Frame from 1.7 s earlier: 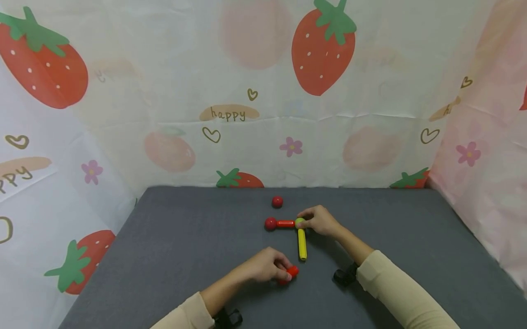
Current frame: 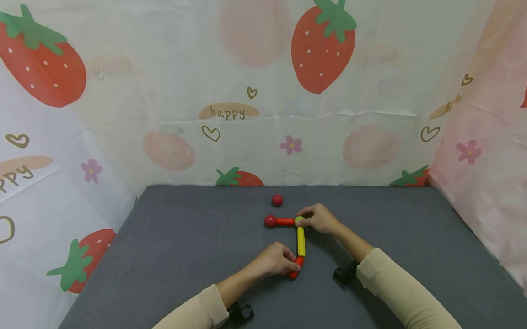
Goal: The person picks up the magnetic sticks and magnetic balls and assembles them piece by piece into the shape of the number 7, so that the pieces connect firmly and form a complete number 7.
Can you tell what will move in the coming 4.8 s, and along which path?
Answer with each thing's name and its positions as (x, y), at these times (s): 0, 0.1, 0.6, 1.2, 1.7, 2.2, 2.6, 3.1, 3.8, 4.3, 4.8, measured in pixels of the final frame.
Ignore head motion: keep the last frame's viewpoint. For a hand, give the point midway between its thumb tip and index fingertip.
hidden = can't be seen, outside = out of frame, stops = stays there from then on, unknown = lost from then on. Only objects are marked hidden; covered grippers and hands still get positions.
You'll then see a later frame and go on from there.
left hand: (292, 261) (292, 261) (293, 260) (285, 242) (274, 216) (270, 198) (269, 195) (272, 194) (279, 198) (277, 199) (271, 197)

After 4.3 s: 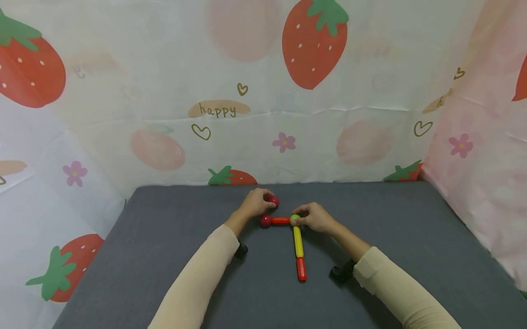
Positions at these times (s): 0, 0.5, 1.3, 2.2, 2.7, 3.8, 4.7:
red magnetic ball: (273, 202) (266, 200) (276, 228) (287, 261) (293, 269) (298, 279) (298, 281)
left hand: (271, 197) (264, 196) (273, 224) (286, 255) (288, 262) (294, 272) (295, 273)

